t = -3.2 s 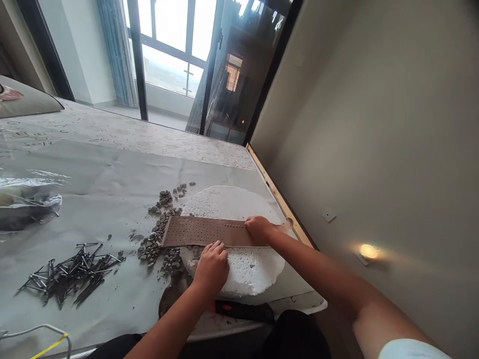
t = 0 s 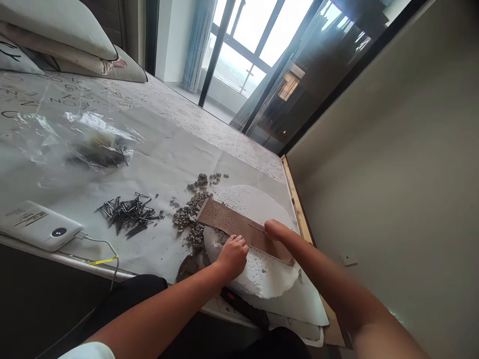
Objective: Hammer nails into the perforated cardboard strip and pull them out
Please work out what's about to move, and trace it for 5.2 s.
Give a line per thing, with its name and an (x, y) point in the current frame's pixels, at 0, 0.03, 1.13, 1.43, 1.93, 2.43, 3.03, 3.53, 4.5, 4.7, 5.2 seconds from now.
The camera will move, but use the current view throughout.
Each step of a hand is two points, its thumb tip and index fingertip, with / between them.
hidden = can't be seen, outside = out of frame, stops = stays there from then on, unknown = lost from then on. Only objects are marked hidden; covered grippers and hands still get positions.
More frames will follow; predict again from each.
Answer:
left hand: (244, 256)/(247, 254) (244, 256)/(247, 254) (244, 256)/(246, 255) (245, 257)/(246, 253) (240, 249)/(245, 248) (217, 227)/(214, 205) (231, 231)/(229, 219) (259, 255)/(258, 262) (253, 257)/(258, 244) stops

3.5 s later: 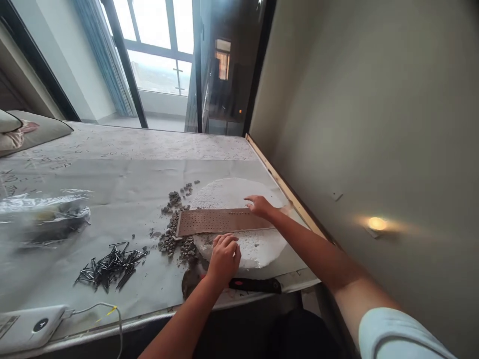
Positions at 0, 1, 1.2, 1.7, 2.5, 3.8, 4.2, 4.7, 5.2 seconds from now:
left hand: (238, 246)/(242, 251) (239, 248)/(240, 234) (239, 246)/(240, 232) stops

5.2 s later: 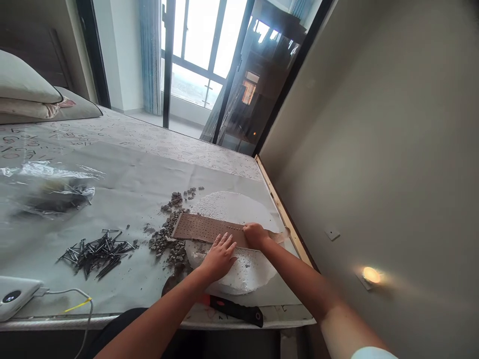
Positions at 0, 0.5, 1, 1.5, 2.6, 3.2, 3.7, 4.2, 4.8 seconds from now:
left hand: (236, 258)/(237, 245) (235, 260)/(236, 245) (236, 259)/(236, 244) (236, 259)/(236, 245) (248, 236)/(248, 226) (247, 237)/(246, 221) (247, 236)/(246, 220) (247, 236)/(246, 220) (244, 238)/(242, 220)
right hand: (248, 232)/(246, 234) (246, 233)/(244, 234) (250, 229)/(249, 232) (248, 228)/(244, 228) (251, 230)/(246, 221) unknown

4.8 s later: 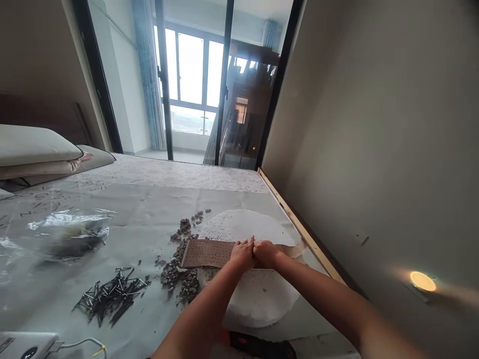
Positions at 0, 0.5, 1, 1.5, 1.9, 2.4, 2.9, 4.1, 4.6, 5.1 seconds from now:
left hand: (258, 257)/(254, 237) (258, 256)/(253, 237) (257, 256)/(253, 237) (257, 257)/(251, 235) (255, 253)/(251, 235) (257, 257)/(252, 236) (257, 257)/(252, 237) (253, 270)/(253, 279) (248, 273)/(247, 275) (248, 273)/(250, 269)

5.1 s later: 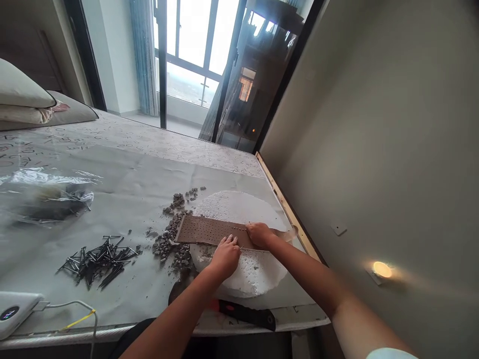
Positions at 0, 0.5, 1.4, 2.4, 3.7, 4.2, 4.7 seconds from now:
left hand: (240, 252)/(241, 248) (240, 251)/(242, 247) (241, 252)/(243, 250) (240, 253)/(241, 250) (239, 244)/(241, 248) (238, 239)/(243, 242) (242, 242)/(243, 238)
right hand: (250, 231)/(248, 231) (250, 231)/(247, 231) (250, 230)/(248, 231) (255, 236)/(252, 237) (253, 220)/(250, 224) (246, 226)/(242, 227) (251, 231)/(250, 233)

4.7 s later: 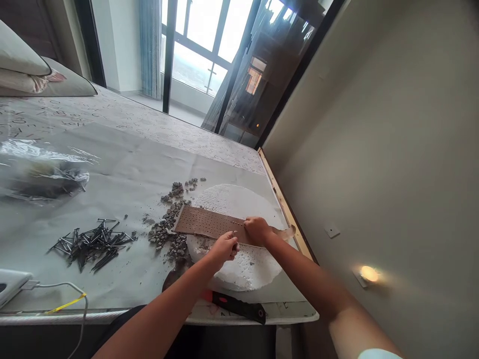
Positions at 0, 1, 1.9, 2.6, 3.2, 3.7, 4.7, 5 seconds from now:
handful of dark nails: (235, 246) (230, 246) (232, 242) stops
left hand: (240, 237)/(241, 233) (237, 239)/(233, 232) (235, 239)/(236, 231) (232, 235)/(231, 229) (230, 234)/(229, 231) (230, 233)/(231, 230) (232, 234)/(234, 231) (232, 234)/(235, 233)
right hand: (249, 226)/(248, 229) (248, 227)/(247, 228) (237, 225)/(234, 227) (245, 225)/(242, 226) (246, 214)/(245, 215) (242, 221)/(241, 224) (244, 215)/(244, 218) (238, 230)/(238, 233)

